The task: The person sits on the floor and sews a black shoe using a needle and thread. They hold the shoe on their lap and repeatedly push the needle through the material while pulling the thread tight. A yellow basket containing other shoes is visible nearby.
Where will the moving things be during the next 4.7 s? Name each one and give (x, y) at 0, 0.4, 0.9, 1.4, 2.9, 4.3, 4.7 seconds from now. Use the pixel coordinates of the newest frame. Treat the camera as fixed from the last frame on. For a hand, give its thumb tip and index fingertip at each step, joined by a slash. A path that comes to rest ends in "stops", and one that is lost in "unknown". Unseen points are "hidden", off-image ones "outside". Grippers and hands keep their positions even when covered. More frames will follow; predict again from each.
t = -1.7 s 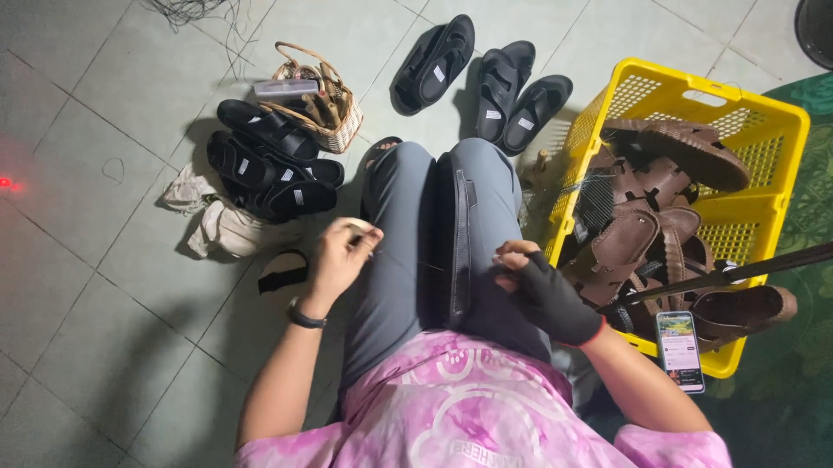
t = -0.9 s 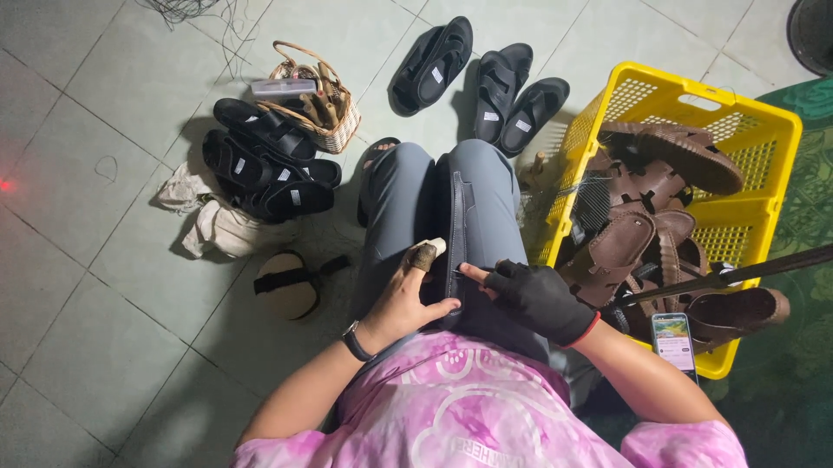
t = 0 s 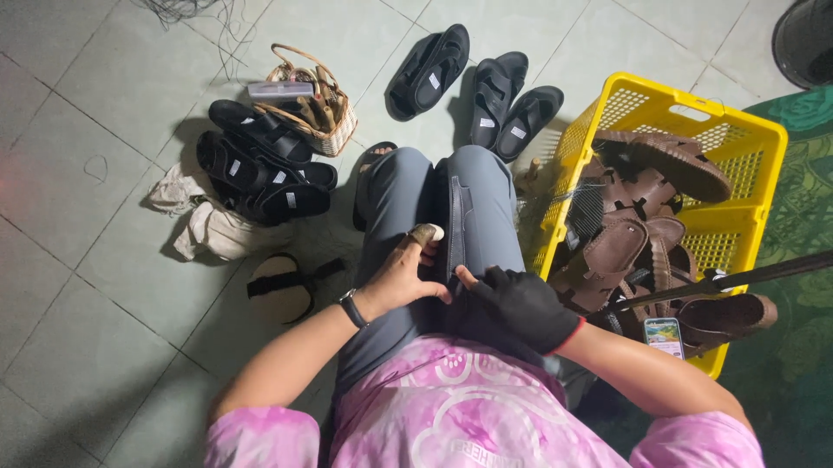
sewing awl needle: (458, 276) (466, 272) (465, 271) (479, 295) (473, 272) (458, 263) (457, 271)
left hand: (453, 300)/(439, 231) (460, 298)/(435, 278) (449, 281)/(441, 260) (469, 285)/(459, 290) (446, 283)/(423, 260) (451, 299)/(436, 241) (456, 294)/(443, 243)
right hand: (483, 296)/(461, 269) (480, 298)/(480, 276) (489, 295)/(476, 269) (513, 316)/(502, 298) (468, 285)/(467, 281) (489, 282)/(462, 258) (487, 288)/(463, 265)

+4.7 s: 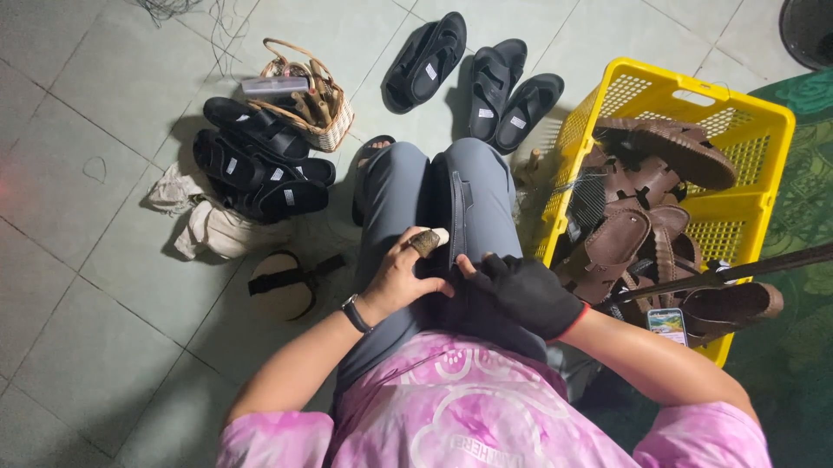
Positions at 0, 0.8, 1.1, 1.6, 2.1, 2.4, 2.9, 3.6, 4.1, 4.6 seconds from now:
sewing awl needle: (458, 268) (462, 272) (457, 269) (485, 248) (513, 227) (529, 214) (484, 270) hidden hidden (476, 267)
thin sewing thread: hidden hidden hidden hidden hidden (477, 278) (439, 266) (422, 252) (508, 295) hidden
left hand: (457, 292)/(444, 240) (437, 275)/(434, 261) (444, 293)/(434, 265) (465, 284)/(445, 287) (464, 304)/(451, 297) (450, 287)/(422, 269) (419, 255)/(417, 268) (361, 251)/(341, 226) (476, 388)/(488, 326) (464, 283)/(455, 252)
right hand: (488, 285)/(464, 262) (473, 295)/(467, 259) (479, 292)/(464, 264) (526, 295)/(496, 272) (586, 217)/(588, 218) (540, 255)/(539, 237) (485, 293)/(475, 284) (509, 278)/(507, 248) (473, 355)/(463, 333) (488, 287)/(484, 261)

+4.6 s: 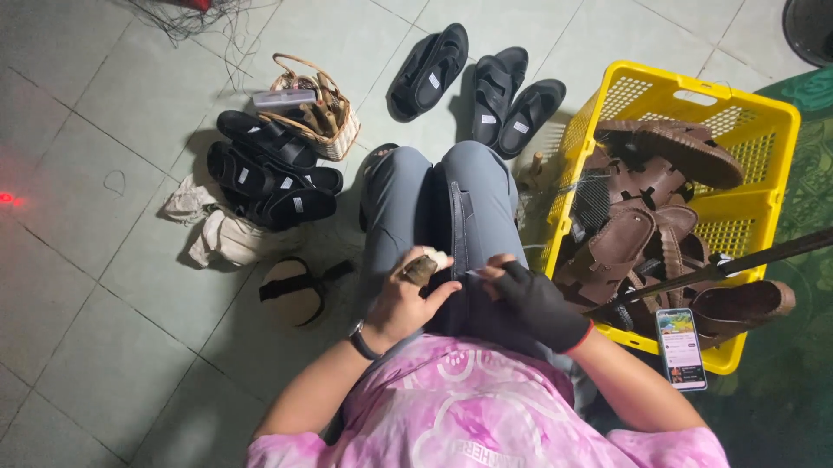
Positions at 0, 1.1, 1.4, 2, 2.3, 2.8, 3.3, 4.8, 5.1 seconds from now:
sewing awl needle: (474, 272) (458, 266) (457, 266) (459, 269) (458, 268) (457, 270) (458, 273) hidden (478, 282)
thin sewing thread: hidden (485, 232) (485, 232) hidden hidden hidden hidden (454, 280) (431, 256)
left hand: (462, 287)/(452, 257) (459, 290)/(441, 227) (457, 290)/(440, 226) (454, 294)/(442, 222) (455, 296)/(442, 223) (459, 302)/(442, 226) (442, 279)/(444, 266) (446, 286)/(416, 276) (387, 232)/(419, 245)
right hand: (486, 291)/(481, 265) (482, 285)/(462, 261) (483, 284)/(467, 265) (486, 284)/(470, 266) (487, 285)/(464, 262) (477, 289)/(469, 271) (479, 298)/(468, 265) (508, 260)/(501, 218) (475, 303)/(474, 292)

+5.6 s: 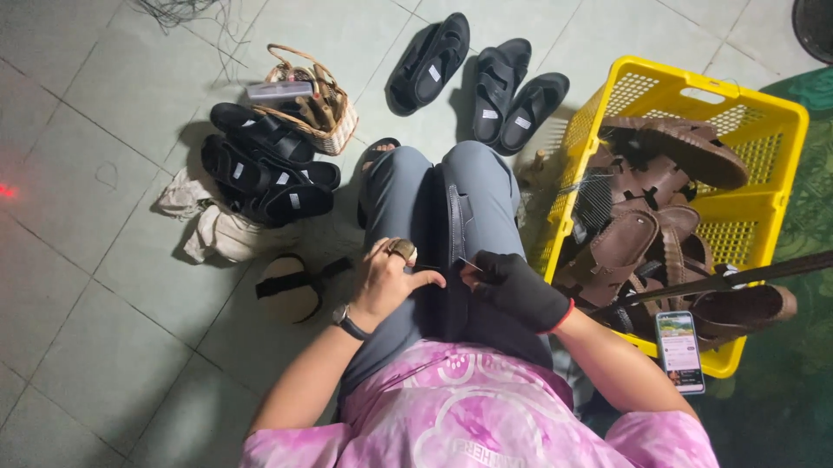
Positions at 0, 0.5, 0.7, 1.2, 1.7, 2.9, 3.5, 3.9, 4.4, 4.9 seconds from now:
sewing awl needle: (467, 263) (464, 264) (463, 265) (461, 273) (467, 262) hidden (620, 162) (467, 265) (494, 266) (477, 263)
thin sewing thread: hidden hidden hidden hidden hidden hidden hidden (446, 224) (454, 236) (421, 255)
left hand: (448, 282)/(410, 266) (457, 292)/(436, 229) (467, 298)/(443, 231) (457, 290)/(446, 231) (453, 285)/(439, 281) (468, 280)/(454, 270) (470, 298)/(444, 278) (437, 269)/(438, 289) (443, 274)/(431, 267) (396, 231)/(372, 222)
right hand: (467, 288)/(467, 276) (486, 287)/(471, 262) (486, 284)/(469, 262) (484, 289)/(467, 267) (486, 282)/(480, 263) (528, 297)/(513, 274) (615, 205)/(611, 202) (485, 290)/(483, 249) (488, 285)/(478, 275) (589, 186)/(609, 175)

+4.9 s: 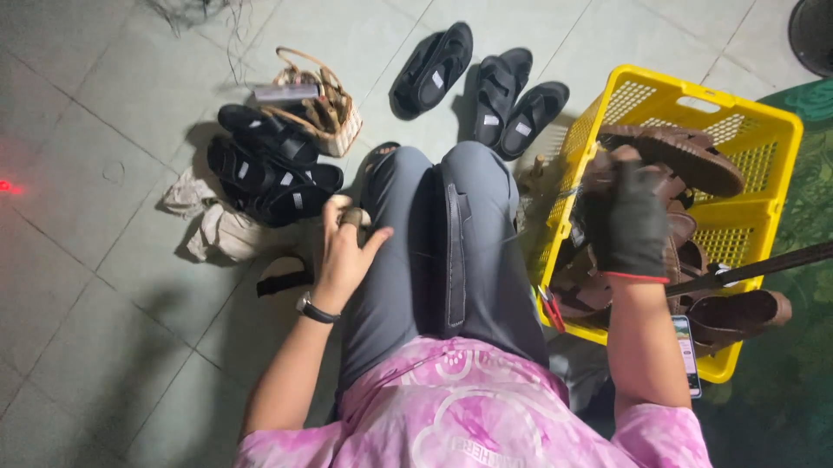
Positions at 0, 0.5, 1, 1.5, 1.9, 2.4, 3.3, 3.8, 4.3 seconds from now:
sewing awl needle: (478, 265) (460, 261) (458, 261) (459, 268) (463, 273) (474, 271) (475, 278) (476, 282) (512, 256)
thin sewing thread: (423, 256) (486, 244) (486, 244) hidden hidden hidden hidden hidden (491, 263)
left hand: (399, 232)/(375, 223) (462, 287)/(436, 216) (463, 289)/(441, 217) (460, 289)/(445, 211) (446, 293)/(440, 248) (445, 289)/(434, 280) (478, 281)/(462, 281) (469, 289)/(458, 292) (463, 283)/(434, 267)
right hand: (589, 191)/(608, 180) (481, 284)/(463, 254) (486, 281)/(464, 252) (484, 284)/(471, 263) (482, 299)/(470, 271) (491, 292)/(486, 271) (535, 305)/(512, 279) (506, 297)/(501, 286) (513, 283)/(509, 252)

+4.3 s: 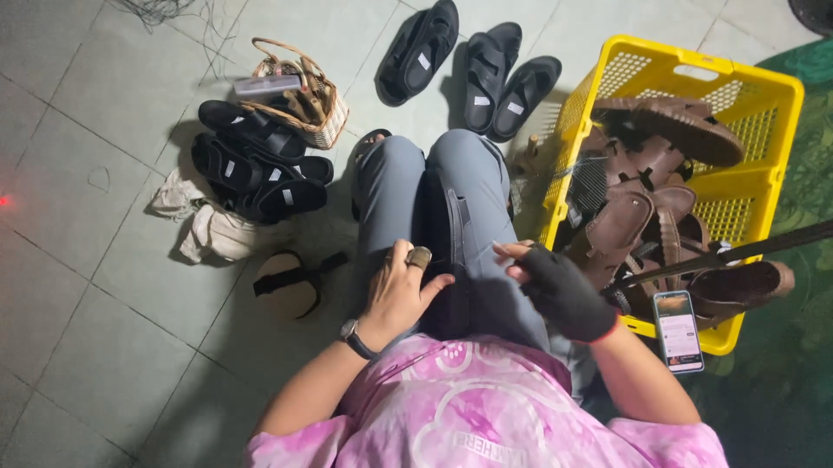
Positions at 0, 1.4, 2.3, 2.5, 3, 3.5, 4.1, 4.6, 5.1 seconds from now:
black sandal: (450, 252) (447, 257) (447, 260) (448, 258) (455, 257) (448, 254) (417, 255) (430, 252) (436, 253)
sewing awl needle: (502, 250) (459, 264) (458, 271) (460, 266) (459, 266) hidden hidden (449, 263) hidden
thin sewing thread: (482, 257) hidden hidden hidden hidden hidden (445, 266) (453, 268) (463, 271)
left hand: (454, 280)/(424, 265) (462, 295)/(432, 224) (455, 287)/(441, 211) (460, 291)/(433, 230) (448, 276)/(440, 253) (473, 277)/(457, 275) (416, 287)/(394, 287) (434, 279)/(416, 283) (450, 278)/(439, 272)
right hand: (505, 277)/(499, 246) (483, 284)/(466, 257) (473, 286)/(459, 259) (480, 285)/(471, 262) (474, 288)/(467, 259) (533, 296)/(500, 264) (552, 219)/(557, 210) (473, 275)/(469, 264) (528, 289)/(533, 281)

